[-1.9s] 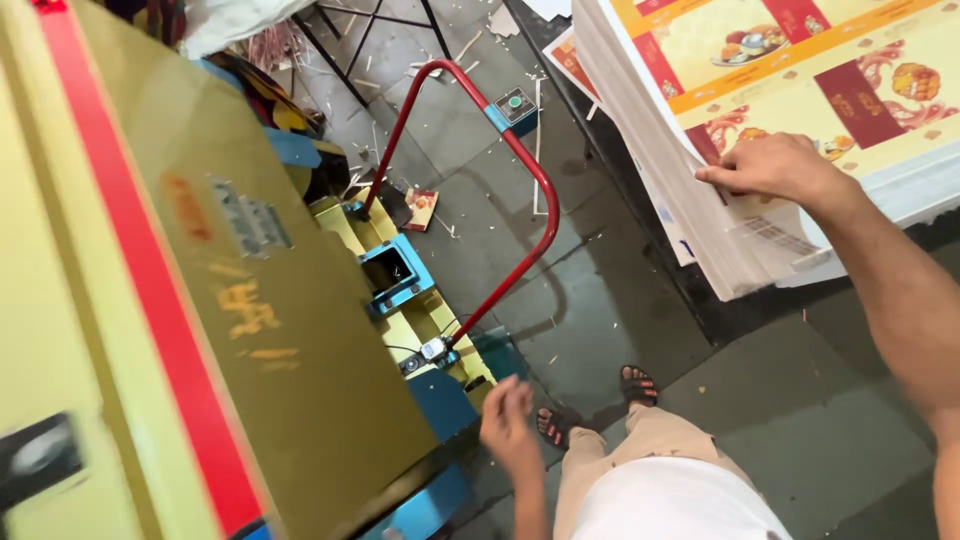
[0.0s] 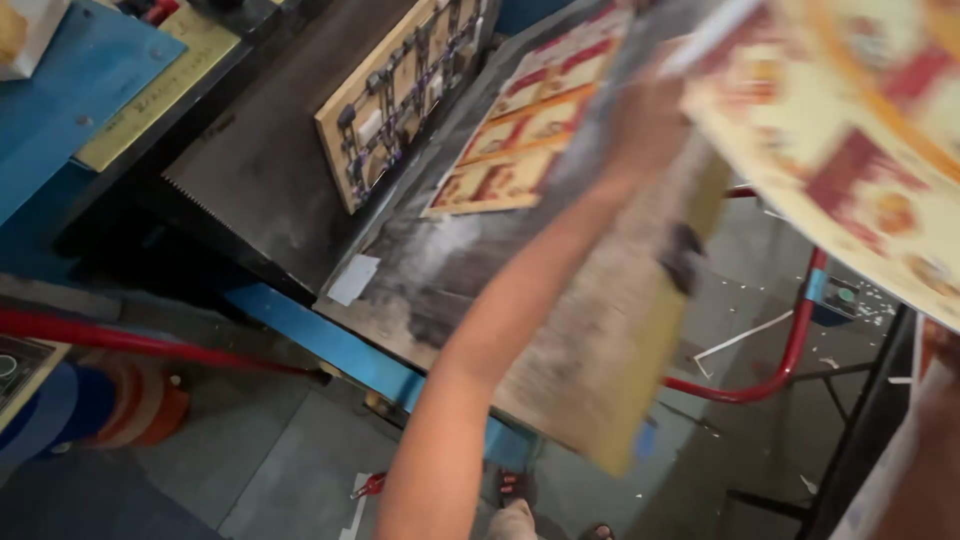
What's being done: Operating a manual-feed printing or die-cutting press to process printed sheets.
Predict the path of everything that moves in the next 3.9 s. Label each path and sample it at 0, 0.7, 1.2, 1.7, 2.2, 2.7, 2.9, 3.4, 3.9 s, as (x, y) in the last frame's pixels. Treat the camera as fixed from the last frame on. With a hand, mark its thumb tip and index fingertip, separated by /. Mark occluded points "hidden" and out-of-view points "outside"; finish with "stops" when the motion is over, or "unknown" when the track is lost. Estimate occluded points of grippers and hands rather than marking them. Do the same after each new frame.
printed red and yellow carton sheet: (847, 127) (623, 163) (587, 153) stops
printed red and yellow carton sheet: hidden hidden outside outside outside outside outside outside (906, 225)
left hand: (689, 91)/(690, 42) (515, 243)/(517, 235) (419, 240)/(420, 242) unknown
right hand: (951, 310)/(940, 304) (707, 297)/(703, 296) outside outside outside outside outside outside outside

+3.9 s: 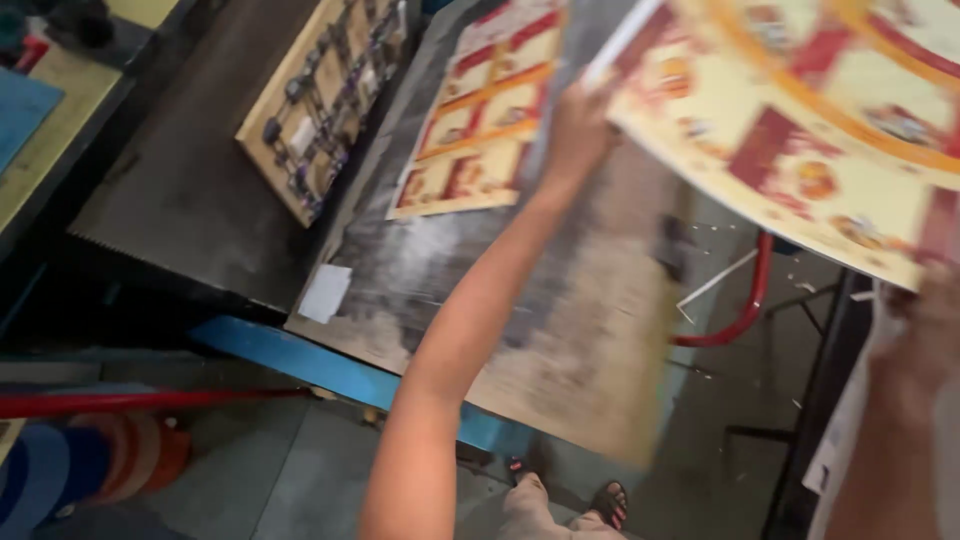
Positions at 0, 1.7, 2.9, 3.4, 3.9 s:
printed red and yellow carton sheet: (802, 112) hidden hidden hidden (461, 111)
printed red and yellow carton sheet: hidden outside outside outside (691, 102)
right hand: (958, 273)/(937, 271) (910, 423)/(920, 445) outside unknown

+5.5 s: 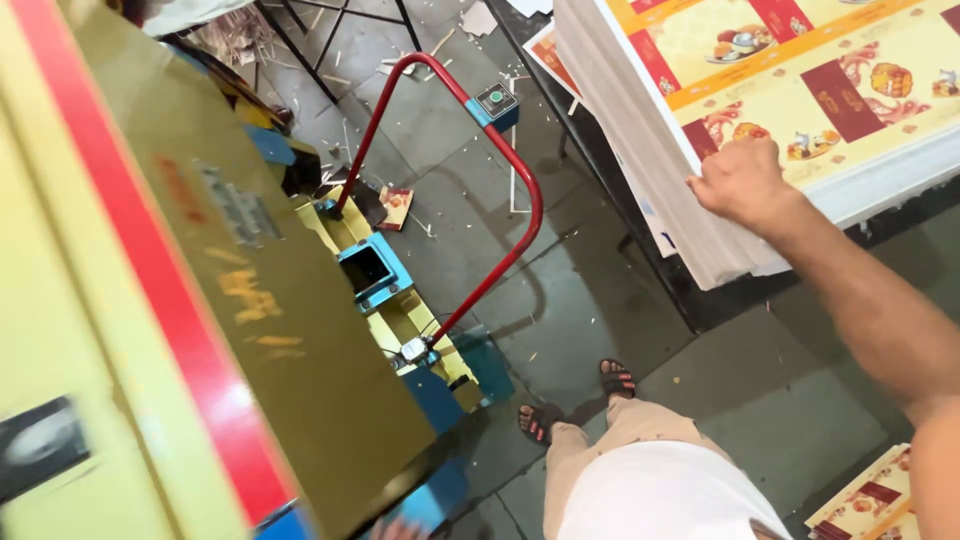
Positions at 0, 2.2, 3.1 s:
printed red and yellow carton sheet: (802, 75) (367, 86) (307, 200)
right hand: (691, 181)/(723, 182) (524, 112)/(518, 112) (531, 163)/(525, 162)

